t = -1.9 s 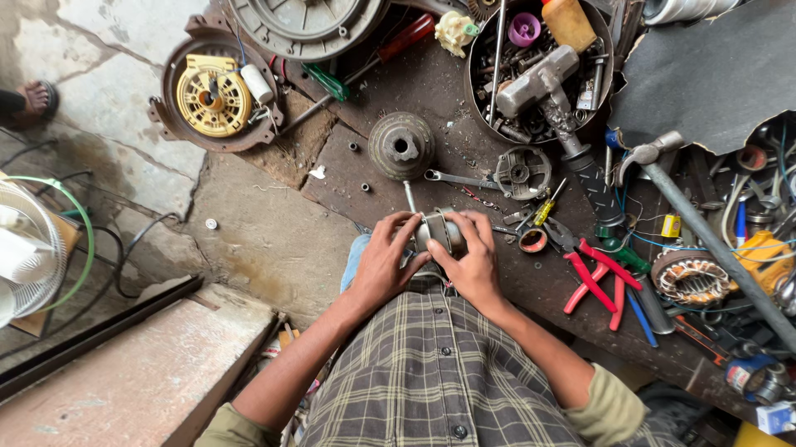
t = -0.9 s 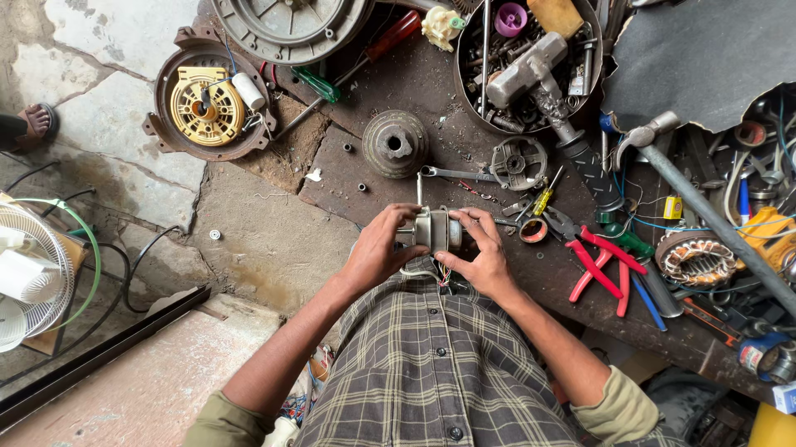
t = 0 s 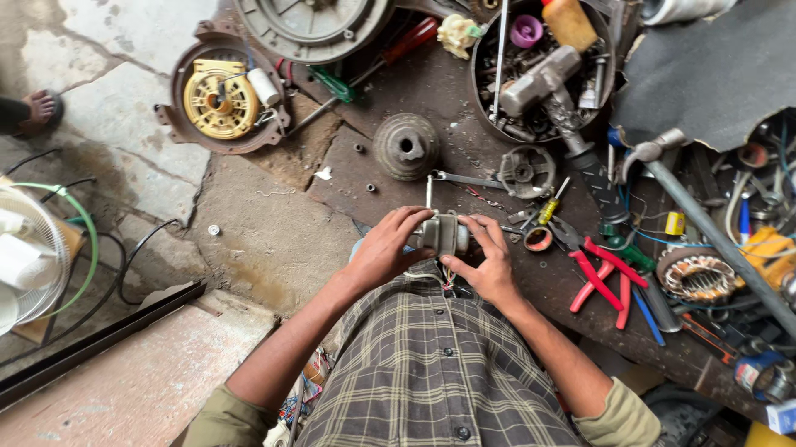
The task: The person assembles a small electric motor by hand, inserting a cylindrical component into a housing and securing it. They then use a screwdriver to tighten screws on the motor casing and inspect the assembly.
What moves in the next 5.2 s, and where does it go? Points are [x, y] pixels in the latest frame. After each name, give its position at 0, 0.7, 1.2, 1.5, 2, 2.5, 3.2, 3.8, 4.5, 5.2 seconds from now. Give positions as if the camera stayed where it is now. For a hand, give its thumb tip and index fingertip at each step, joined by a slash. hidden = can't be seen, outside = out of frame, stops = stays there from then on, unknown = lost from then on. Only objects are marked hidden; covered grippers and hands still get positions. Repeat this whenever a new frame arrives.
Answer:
small grey metal electric motor with shaft and cable: [444, 235] [438, 225] [438, 225] [438, 225] [438, 225] [438, 225] [438, 225] [438, 225] [441, 222] [435, 220]
thin metal screw: hidden hidden hidden hidden hidden hidden [461, 279] [450, 248] [444, 245] [430, 244]
left hand: [435, 255]/[433, 211] [229, 122]/[213, 105] [222, 106]/[212, 106] [222, 102]/[208, 97] [359, 242]/[366, 224] [445, 292]/[448, 280] [456, 289]/[452, 278] [426, 250]/[423, 239] [416, 244]/[414, 234] [420, 242]/[416, 234]
right hand: [445, 260]/[460, 220] [324, 171]/[321, 160] [270, 119]/[273, 118] [246, 106]/[249, 103] [374, 243]/[374, 227] [455, 292]/[454, 277] [466, 280]/[470, 272] [457, 256]/[460, 251] [456, 247]/[451, 243] [446, 244]/[438, 239]

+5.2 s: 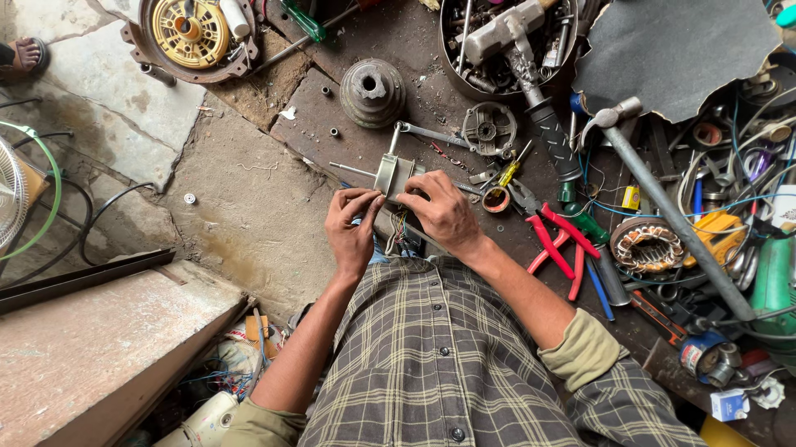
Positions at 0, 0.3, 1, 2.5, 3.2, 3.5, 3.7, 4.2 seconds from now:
small grey metal electric motor with shaft and cable: [398, 178] [396, 175] [397, 171] [403, 161] stops
left hand: [382, 200]/[379, 192] [381, 202]/[380, 191] [370, 193]/[382, 185] [387, 182]/[392, 171] [388, 181]/[391, 173] [390, 184]/[395, 174] stops
right hand: [407, 202]/[399, 195] [409, 202]/[399, 195] [406, 198]/[398, 193] [420, 184]/[412, 173] stops

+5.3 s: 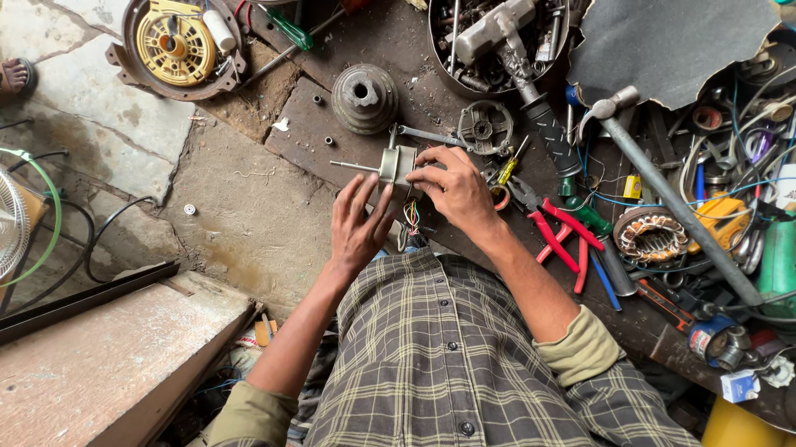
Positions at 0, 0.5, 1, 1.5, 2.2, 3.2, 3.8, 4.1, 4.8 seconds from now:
small grey metal electric motor with shaft and cable: [398, 165] [397, 167] [405, 179] [400, 200] [409, 180] hidden hidden hidden [436, 164]
left hand: [394, 212]/[390, 186] [390, 206]/[388, 183] [399, 210]/[395, 160] [389, 247]/[386, 153] [422, 176]/[395, 152] [359, 191]/[356, 173] [284, 202]/[287, 195] [269, 186]/[274, 178] [372, 207]/[375, 198]
right hand: [417, 187]/[411, 177] [417, 188]/[410, 179] [414, 197]/[409, 164] [425, 189]/[410, 165] [387, 244]/[372, 229] [276, 110]/[275, 96] [257, 74]/[259, 75] [256, 63]/[266, 59] [385, 211]/[390, 201]

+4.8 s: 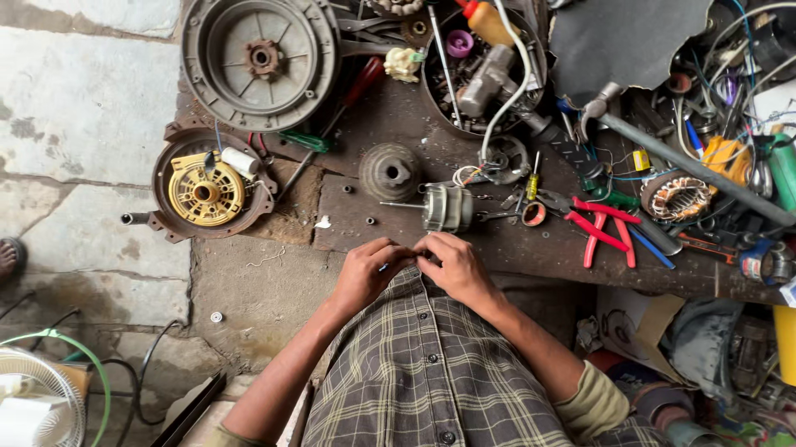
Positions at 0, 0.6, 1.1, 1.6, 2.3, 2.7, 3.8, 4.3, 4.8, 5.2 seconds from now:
small grey metal electric motor with shaft and cable: [446, 207] [446, 207] [446, 207] [442, 194] [438, 192] [436, 195] stops
thin metal screw: hidden [464, 243] [463, 231] [450, 216] [439, 217] [441, 219] hidden hidden hidden hidden
left hand: [410, 263]/[409, 254] [462, 253]/[462, 241] [450, 244]/[447, 234] [421, 215]/[416, 208] [420, 216]/[415, 213] [425, 217]/[418, 213] [426, 219]/[429, 206] [433, 232]/[428, 209] [434, 241]/[417, 216] [416, 256]/[395, 222]
right hand: [419, 259]/[419, 249] [465, 247]/[466, 236] [468, 234]/[468, 227] [458, 220]/[459, 213] [457, 217]/[453, 214] [451, 222]/[455, 214] stops

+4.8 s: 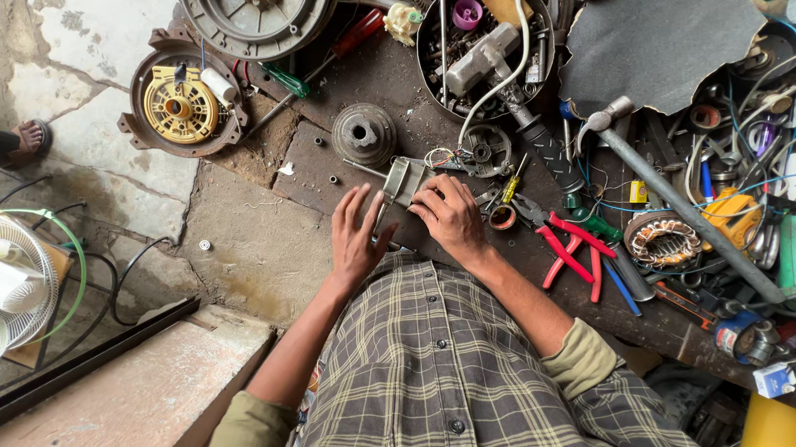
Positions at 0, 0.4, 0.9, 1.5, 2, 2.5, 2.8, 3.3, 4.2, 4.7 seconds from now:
small grey metal electric motor with shaft and cable: [407, 180] [406, 183] [418, 185] [418, 185] [418, 185] [418, 185] [418, 185] [418, 185] [414, 198] [414, 198]
thin metal screw: hidden hidden hidden hidden hidden hidden [395, 223] [433, 211] [437, 175] [428, 174]
left hand: [394, 226]/[378, 195] [373, 236]/[355, 195] [216, 149]/[177, 127] [207, 144]/[176, 124] [209, 176]/[196, 153] [338, 229]/[339, 218] [384, 232]/[390, 219] [424, 215]/[424, 204] [404, 169]/[403, 161] [411, 168]/[405, 164]
right hand: [410, 210]/[419, 201] [407, 211]/[414, 199] [238, 153]/[236, 140] [236, 128]/[239, 121] [257, 169]/[257, 165] [366, 232]/[363, 219] [402, 231]/[407, 218] [437, 213]/[445, 204] [444, 186]/[447, 178] [436, 182]/[439, 180]

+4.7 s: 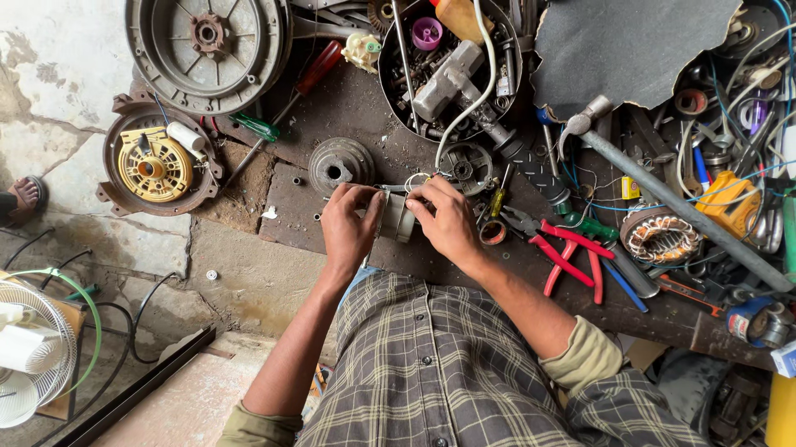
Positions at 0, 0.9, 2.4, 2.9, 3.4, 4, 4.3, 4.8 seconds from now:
small grey metal electric motor with shaft and cable: [394, 215] [394, 215] [396, 215] [398, 214] [397, 214] [403, 209] [395, 227] [393, 239]
small yellow-handled screwdriver: [499, 199] [499, 199] [499, 199] [499, 199] [499, 199] [499, 199] [504, 184] [521, 210]
left hand: [381, 194]/[376, 190] [380, 192]/[375, 190] [383, 196]/[386, 188] [397, 214]/[382, 181] [396, 219]/[383, 190] [420, 225]/[388, 181] [404, 246]/[386, 201] [402, 255]/[382, 217]
right hand: [409, 201]/[412, 198] [411, 201]/[413, 197] [410, 199]/[413, 195] [411, 200]/[413, 195] [411, 203]/[411, 195] [440, 204]/[440, 196] [493, 196]/[512, 174] [518, 215]/[515, 203]

